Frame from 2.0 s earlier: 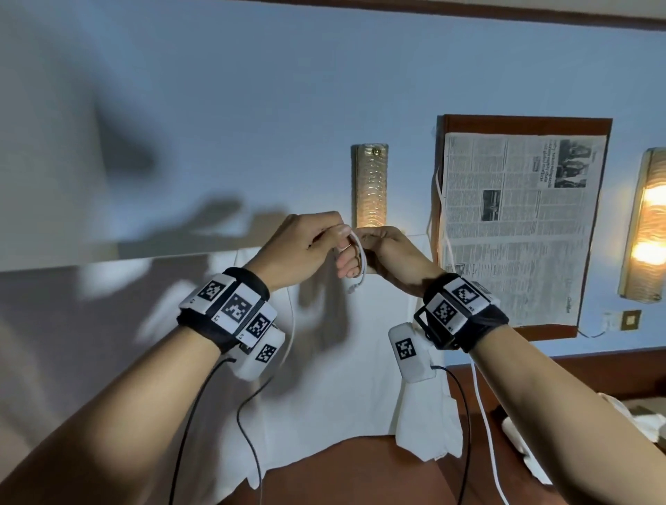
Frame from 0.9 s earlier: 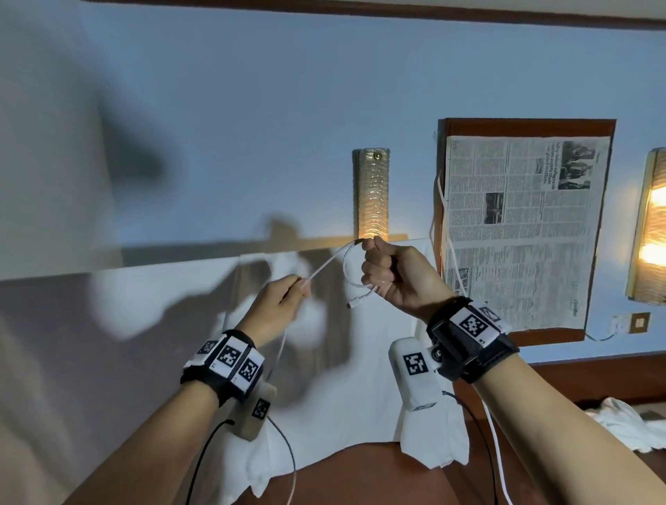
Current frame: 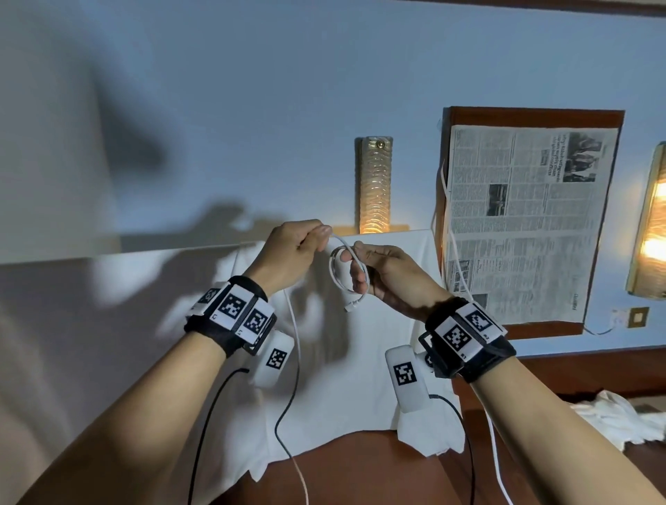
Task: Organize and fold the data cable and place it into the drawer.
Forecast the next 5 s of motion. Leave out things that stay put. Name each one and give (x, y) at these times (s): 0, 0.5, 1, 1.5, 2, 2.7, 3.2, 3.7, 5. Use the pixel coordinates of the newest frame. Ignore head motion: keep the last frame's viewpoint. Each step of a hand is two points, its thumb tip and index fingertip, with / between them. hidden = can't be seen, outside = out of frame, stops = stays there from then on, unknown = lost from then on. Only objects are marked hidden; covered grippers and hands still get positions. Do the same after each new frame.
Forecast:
white data cable: (349, 271) (359, 241) (355, 269) (341, 274) (366, 249) (359, 274) (341, 275) (366, 262) (340, 274)
left hand: (326, 226)/(316, 251) (310, 274)/(308, 297) (355, 272)/(340, 297) (324, 234)/(319, 257) (314, 293)/(314, 315) (350, 243)/(342, 270) (323, 244)/(319, 257) (363, 338)/(344, 357) (325, 243)/(333, 268)
right hand: (355, 246)/(344, 262) (379, 222)/(381, 220) (356, 246)/(349, 264) (348, 247)/(336, 270) (380, 218)/(378, 227) (354, 242)/(347, 274) (354, 246)/(345, 264) (375, 230)/(365, 247) (357, 264)/(341, 271)

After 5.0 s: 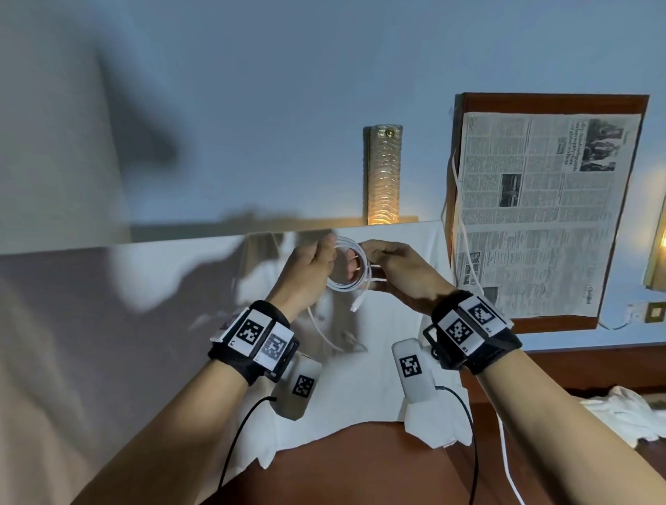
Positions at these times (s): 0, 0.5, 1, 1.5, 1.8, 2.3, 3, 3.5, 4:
white data cable: (348, 264) (341, 280) (351, 268) (343, 267) (346, 261) (357, 278) (374, 263) (354, 282) (369, 270)
left hand: (333, 232)/(341, 259) (326, 248)/(328, 279) (332, 238)/(342, 252) (326, 230)/(334, 245) (325, 229)/(337, 249) (318, 252)/(315, 267) (333, 339)/(323, 356) (322, 248)/(325, 258) (316, 283)/(327, 288)
right hand: (365, 255)/(349, 262) (365, 260)/(362, 268) (358, 265)/(373, 261) (363, 258)/(360, 277) (369, 259)/(359, 272) (379, 259)/(374, 271) (388, 249)/(383, 267) (367, 258)/(364, 280) (391, 248)/(391, 261)

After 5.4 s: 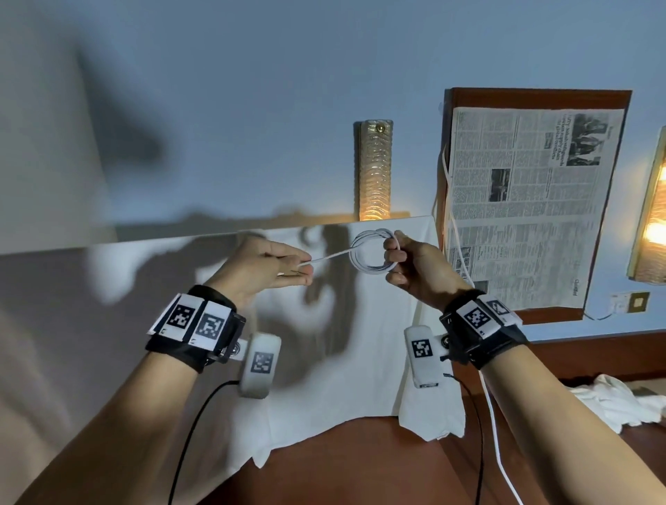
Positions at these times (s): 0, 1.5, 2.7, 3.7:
white data cable: (371, 252) (320, 242) (325, 253) (360, 298)
left hand: (298, 260)/(306, 260) (290, 225)/(306, 242) (307, 230)/(322, 249) (344, 294)/(344, 298)
right hand: (397, 233)/(397, 244) (357, 259)/(349, 255) (320, 245)/(315, 239) (376, 286)/(383, 288)

